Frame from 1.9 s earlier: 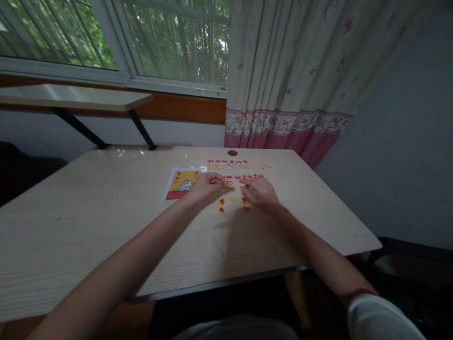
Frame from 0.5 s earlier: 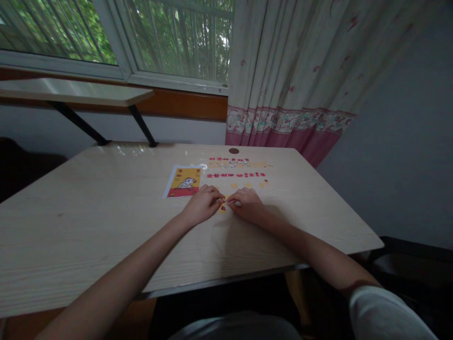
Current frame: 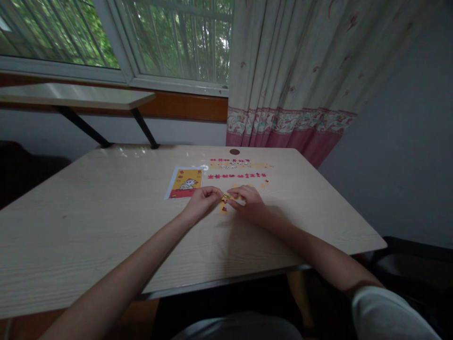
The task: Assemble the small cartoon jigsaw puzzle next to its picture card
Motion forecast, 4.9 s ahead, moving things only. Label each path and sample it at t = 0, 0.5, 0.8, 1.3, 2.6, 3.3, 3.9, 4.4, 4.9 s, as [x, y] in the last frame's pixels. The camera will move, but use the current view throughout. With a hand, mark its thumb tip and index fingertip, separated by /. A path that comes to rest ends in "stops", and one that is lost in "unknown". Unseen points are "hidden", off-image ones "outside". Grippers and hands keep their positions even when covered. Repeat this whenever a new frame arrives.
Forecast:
yellow puzzle piece with red marking: [225, 197] [226, 197] [231, 197] [223, 216] stops
plain yellow puzzle piece: [248, 187] [248, 187] [248, 187] [248, 187] [248, 187] [248, 187] [248, 187] [248, 187] [256, 192]
left hand: [222, 196]/[222, 198] [220, 194]/[222, 196] [208, 196]/[211, 196] [214, 204]/[220, 200] [220, 207]/[222, 199] [222, 212]/[223, 198] [222, 211]/[223, 197] [219, 207]/[220, 198] [218, 205]/[220, 197]
right hand: [228, 201]/[227, 195] [230, 199]/[230, 195] [234, 201]/[235, 197] [229, 219]/[225, 213] [253, 202]/[249, 193] [251, 209]/[246, 197] [254, 204]/[249, 195] [261, 190]/[258, 183] [257, 194]/[256, 191]

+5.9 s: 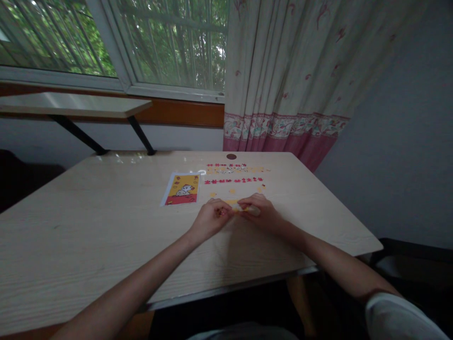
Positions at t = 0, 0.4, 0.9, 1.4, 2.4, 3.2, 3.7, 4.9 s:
plain yellow puzzle piece: [236, 212] [237, 210] [248, 212] [247, 219] stops
yellow puzzle piece with red dot: [263, 186] [263, 186] [263, 186] [263, 186] [263, 186] [266, 189] [268, 191] [238, 215]
left hand: [232, 211]/[232, 214] [233, 210]/[233, 213] [215, 210]/[215, 204] [216, 215]/[217, 205] [220, 221]/[221, 208] [219, 220]/[221, 208] [220, 220]/[221, 208] [234, 216]/[235, 219]
right hand: [239, 213]/[238, 206] [240, 213]/[240, 209] [251, 215]/[250, 211] [252, 222]/[249, 216] [253, 213]/[250, 210] [266, 190]/[266, 190] [273, 191]/[273, 189] [245, 216]/[244, 216]

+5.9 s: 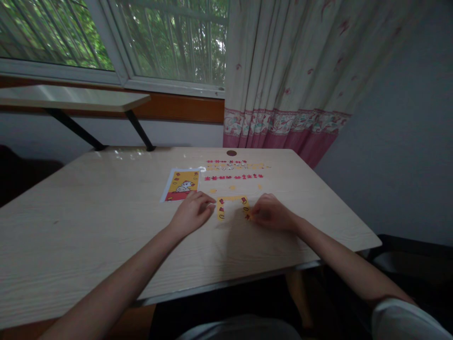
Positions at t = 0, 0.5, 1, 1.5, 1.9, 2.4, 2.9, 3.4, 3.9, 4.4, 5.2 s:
plain yellow puzzle piece: [260, 187] [260, 187] [260, 187] [260, 187] [260, 187] [260, 187] [258, 190] [258, 194] [233, 201] [227, 201] [221, 224]
left hand: [213, 205]/[215, 204] [213, 207]/[215, 206] [214, 208]/[216, 206] [214, 208]/[217, 208] [214, 208]/[217, 208] [215, 208]/[216, 207] [215, 209]/[217, 208] [215, 209]/[218, 209] [229, 210]/[229, 211] [224, 205]/[224, 209] [216, 214]/[220, 204]
right hand: [254, 220]/[253, 216] [255, 223]/[252, 219] [254, 224]/[250, 221] [251, 224]/[246, 225] [253, 224]/[248, 224] [264, 189]/[261, 186] [258, 195]/[256, 191] [262, 196]/[257, 194] [235, 202]/[237, 200] [235, 202]/[234, 202] [228, 223]/[226, 223]

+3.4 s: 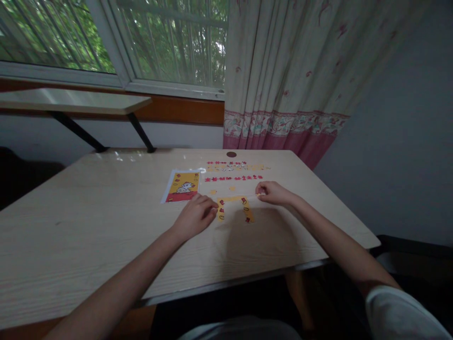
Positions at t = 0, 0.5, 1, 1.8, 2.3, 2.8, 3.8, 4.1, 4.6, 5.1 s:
plain yellow puzzle piece: [258, 195] [233, 202] [228, 202] [221, 225] [222, 223] stops
left hand: [216, 210]/[218, 210] [229, 210]/[229, 212] [224, 206]/[224, 210] [216, 215]/[220, 205] [220, 220]/[220, 205] [220, 221]/[220, 205] [221, 221]/[220, 201] [220, 221]/[221, 201] [220, 217]/[220, 198] [212, 205]/[212, 199]
right hand: [262, 197]/[257, 195] [235, 203]/[237, 201] [235, 203]/[234, 202] [228, 224]/[227, 224] [228, 224]/[227, 222] [228, 225]/[226, 224] [250, 217]/[242, 199] [248, 219]/[241, 200] [246, 214]/[240, 197] [234, 190]/[233, 188]

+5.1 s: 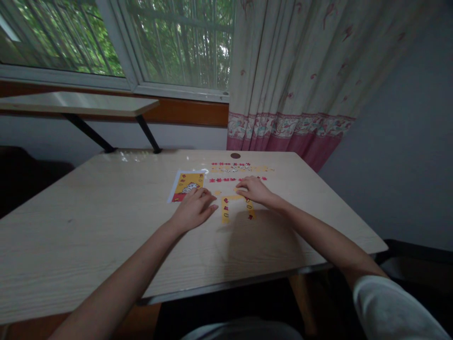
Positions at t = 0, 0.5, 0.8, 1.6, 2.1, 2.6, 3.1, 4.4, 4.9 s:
plain yellow puzzle piece: [251, 212] [251, 212] [251, 212] [251, 212] [251, 212] [251, 212] [251, 212] [250, 209] [250, 203]
plain yellow puzzle piece: [225, 222] [225, 222] [225, 222] [225, 222] [225, 222] [225, 222] [225, 222] [227, 219] [227, 212]
plain yellow puzzle piece: [237, 189] [246, 195] [240, 207] [236, 206] [244, 203] [254, 219] [254, 223] [253, 221] [253, 214]
left hand: [217, 206]/[217, 200] [223, 207]/[226, 206] [234, 216]/[237, 218] [231, 206]/[231, 210] [227, 206]/[228, 203] [220, 212]/[221, 202] [220, 213]/[221, 203] [225, 211]/[224, 199] [227, 208]/[225, 195]
right hand: [238, 191]/[237, 188] [248, 196]/[245, 196] [246, 210]/[240, 203] [239, 210]/[240, 201] [246, 205]/[246, 200] [257, 221]/[256, 216] [258, 228]/[254, 220] [257, 217]/[252, 213] [250, 209]/[244, 194]

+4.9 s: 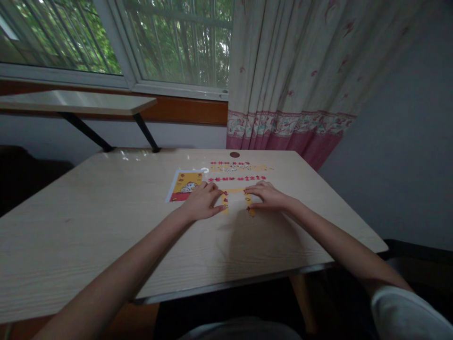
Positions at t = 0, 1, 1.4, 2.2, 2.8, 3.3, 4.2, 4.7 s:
plain yellow puzzle piece: hidden hidden hidden [212, 192] [230, 198] [239, 192] [227, 211] [226, 213]
left hand: [226, 207]/[224, 194] [225, 203]/[224, 189] [225, 202]/[224, 188] [211, 193]/[211, 192] [230, 195]/[230, 187] [221, 198]/[222, 190] stops
right hand: [249, 208]/[243, 193] [250, 204]/[244, 190] [250, 204]/[245, 190] [252, 193]/[248, 186] [234, 201]/[231, 194] [240, 196]/[240, 190] [228, 215]/[228, 210] [237, 210]/[232, 202]

